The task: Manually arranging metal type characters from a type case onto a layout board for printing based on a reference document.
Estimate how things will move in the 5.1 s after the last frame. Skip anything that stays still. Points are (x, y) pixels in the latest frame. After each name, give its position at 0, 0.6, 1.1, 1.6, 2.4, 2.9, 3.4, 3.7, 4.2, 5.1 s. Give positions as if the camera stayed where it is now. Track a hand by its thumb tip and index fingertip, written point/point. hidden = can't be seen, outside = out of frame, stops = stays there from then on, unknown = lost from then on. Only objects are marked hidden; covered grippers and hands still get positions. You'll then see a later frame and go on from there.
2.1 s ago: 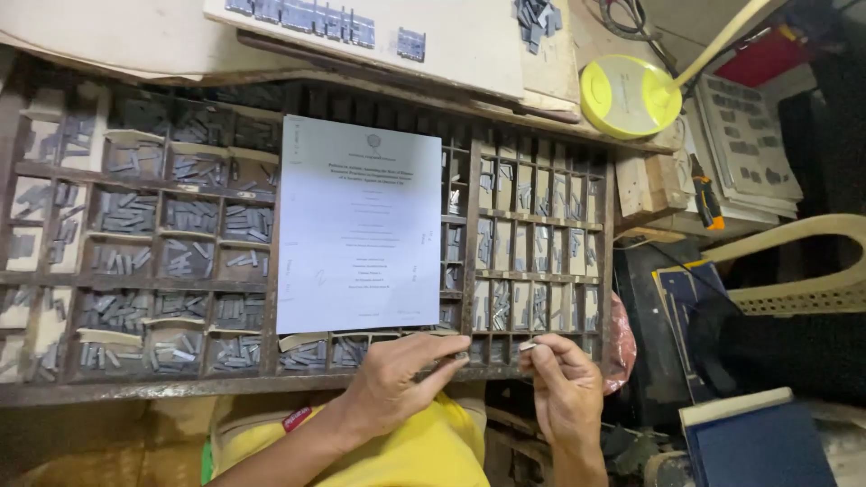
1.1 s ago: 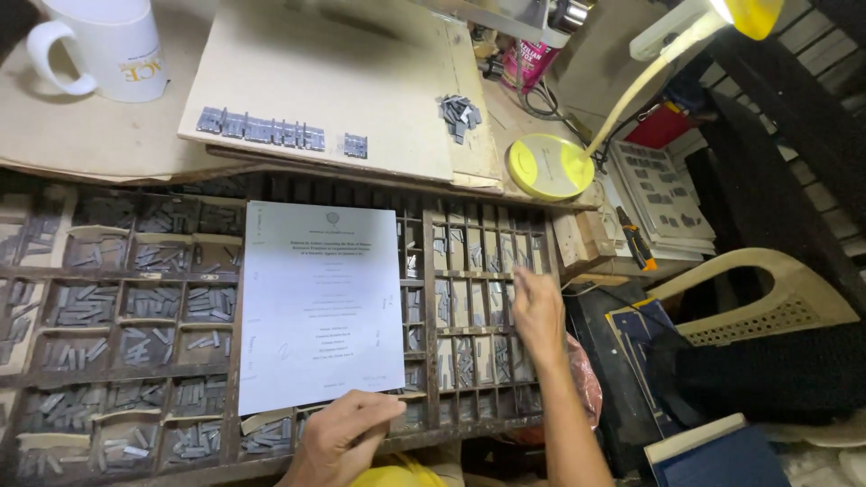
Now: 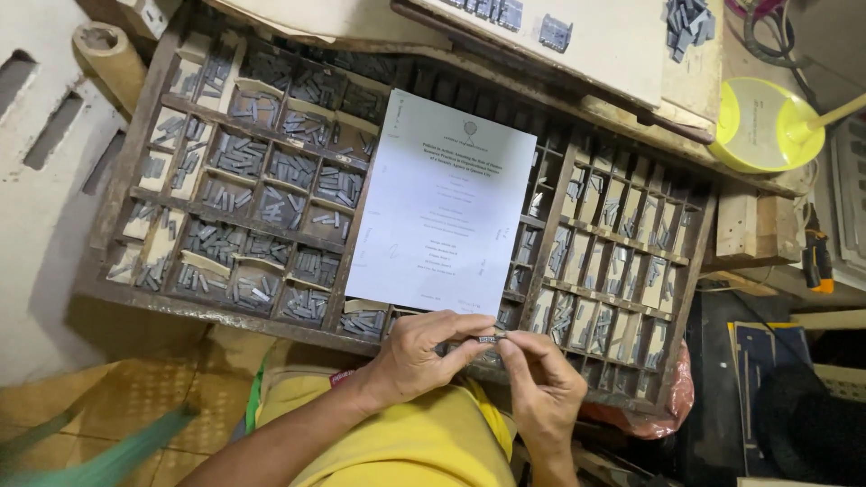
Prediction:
small bunch of metal type: (489, 338) (487, 349) (488, 352) (489, 353) (488, 320) (488, 293) (580, 49) (571, 50) stops
right hand: (503, 349)/(505, 332) (497, 363)/(493, 354) (497, 367)/(492, 358) (496, 368)/(493, 357) (496, 304)/(494, 299) (508, 272)/(507, 276) (583, 61)/(583, 73) (580, 62)/(583, 61) (576, 61)/(588, 9) (706, 33)/(723, 9)

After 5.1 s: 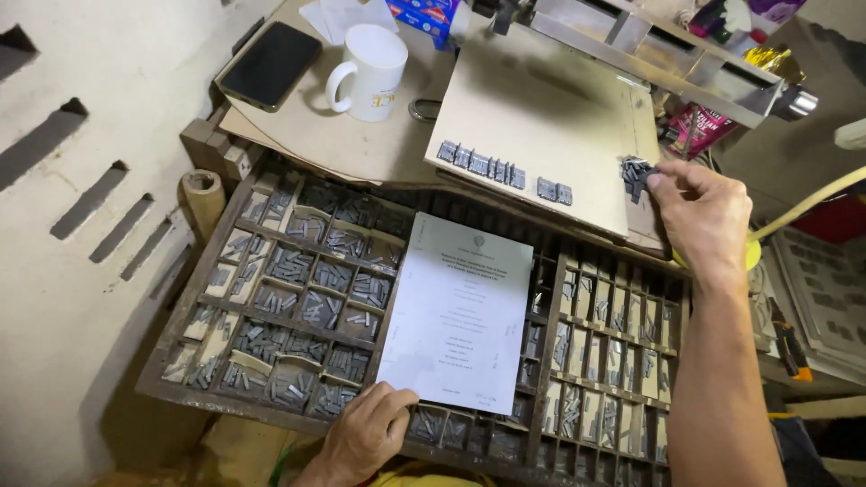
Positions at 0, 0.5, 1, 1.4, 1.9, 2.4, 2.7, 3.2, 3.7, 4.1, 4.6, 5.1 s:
thin metal spacer: (649, 170) (603, 182) (571, 187) stops
small bunch of metal type: hidden hidden hidden hidden hidden hidden hidden (517, 418) (503, 425) (500, 431) (512, 425) (520, 428)
left hand: (399, 407)/(414, 400) (423, 404)/(424, 385) (417, 411)/(420, 383) (399, 406)/(414, 388) (399, 405)/(420, 393) (405, 406)/(424, 393) (409, 412)/(426, 396) (473, 426)/(481, 411) (496, 434)/(500, 420) (497, 434)/(501, 424) (503, 433)/(503, 415) (506, 445)/(519, 428)
right hand: (653, 179)/(661, 164) (605, 193)/(600, 184) (568, 178)/(570, 190) (660, 202)/(648, 201) (583, 361)/(583, 341) (583, 350)/(586, 354) (579, 354)/(586, 346) (525, 426)/(522, 418) (508, 431)/(509, 418) (507, 436)/(503, 423) (527, 434)/(520, 424) (518, 434)/(512, 441)

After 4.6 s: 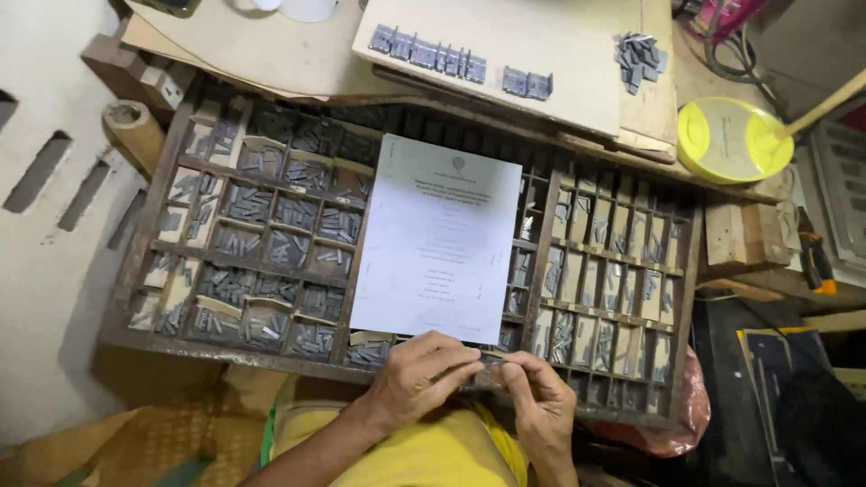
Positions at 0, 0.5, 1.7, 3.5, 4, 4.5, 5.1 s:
small bunch of metal type: (491, 361) (495, 364) (467, 346) (564, 217) (552, 101) stops
left hand: (479, 371)/(478, 353) (479, 383)/(492, 366) (454, 364)/(471, 343) unknown
right hand: (509, 369)/(502, 359) (498, 369)/(493, 376) (594, 342)/(596, 328) (559, 235)/(558, 225) (559, 108)/(561, 100) (546, 108)/(554, 33) (552, 117)/(554, 31)

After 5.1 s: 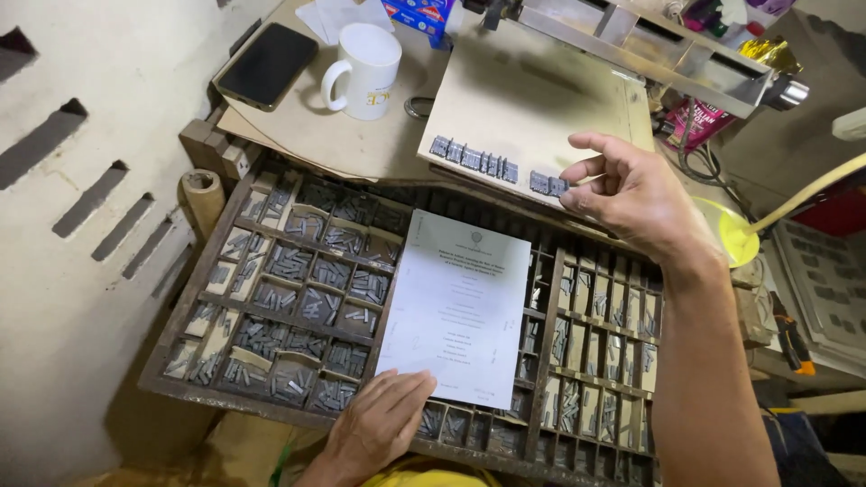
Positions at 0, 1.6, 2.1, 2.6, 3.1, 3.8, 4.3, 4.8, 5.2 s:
printed white reference sheet: (455, 307) (455, 307) (459, 305) (451, 280) (439, 258) (439, 267) (454, 308) stops
small bunch of metal type: hidden hidden hidden hidden hidden hidden (569, 391) (568, 409) (536, 409)
left hand: (420, 411)/(433, 379) (242, 246)/(245, 234) (434, 405)/(448, 348) (452, 379)/(441, 334) (423, 351)/(426, 325) (411, 362)/(423, 329) (422, 419)/(431, 362) (526, 414)/(543, 392) (529, 432)/(542, 412)

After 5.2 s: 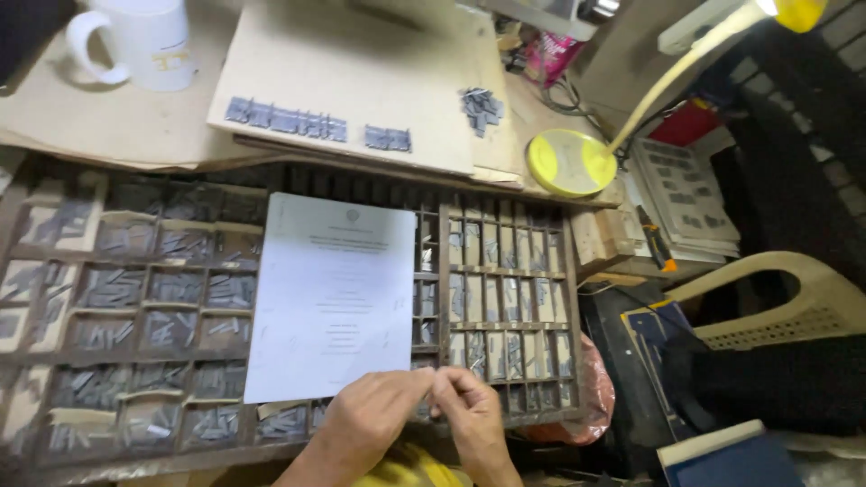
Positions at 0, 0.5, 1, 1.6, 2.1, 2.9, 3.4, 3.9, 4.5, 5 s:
small bunch of metal type: (434, 375) (366, 382) (372, 376) (440, 378) (394, 401) (394, 404) (394, 407) (397, 412) (398, 409) (400, 400)
metal type piece: hidden hidden hidden hidden hidden hidden hidden (483, 385) (458, 380) (457, 378)
left hand: (428, 401)/(435, 378) (349, 405)/(365, 375) (370, 397)/(371, 370) (428, 398)/(435, 369) (380, 416)/(396, 396) (397, 415)/(393, 382) (396, 420)/(390, 386) (387, 422)/(404, 402) (389, 416)/(406, 399) (396, 410)/(403, 386)
right hand: (437, 378)/(428, 387) (515, 256)/(508, 249) (507, 305)/(509, 293) (446, 387)/(437, 375) (498, 381)/(498, 364) (566, 370)/(564, 359) (569, 373)/(568, 367) (492, 394)/(490, 380) (468, 380)/(467, 371) (467, 378)/(464, 371)

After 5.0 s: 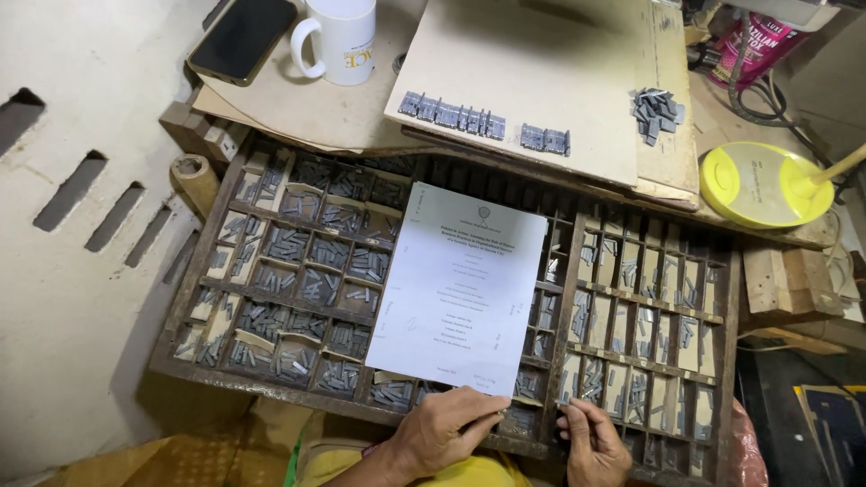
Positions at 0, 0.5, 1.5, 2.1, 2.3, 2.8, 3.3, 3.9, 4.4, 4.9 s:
small bunch of metal type: (503, 411) (524, 403) (528, 430) (508, 405) (529, 415) (498, 406) (498, 408) (505, 401) (533, 412) (549, 436)
metal type piece: hidden hidden hidden hidden hidden hidden hidden (608, 390) (588, 414) hidden
left hand: (497, 420)/(509, 398) (518, 420)/(521, 393) (509, 439)/(528, 421) (498, 433)/(514, 414) (512, 436)/(526, 403) (472, 415)/(498, 406) (484, 415)/(502, 400) (494, 410)/(506, 399) (528, 425)/(538, 399) (543, 446)/(552, 410)
right hand: (575, 408)/(572, 399) (569, 413)/(565, 399) (534, 427)/(512, 419) (582, 395)/(579, 400) (532, 423)/(530, 417) (681, 356)/(671, 361) (711, 353)/(709, 348) (614, 394)/(612, 385) (593, 429)/(596, 406) (563, 436)/(553, 433)

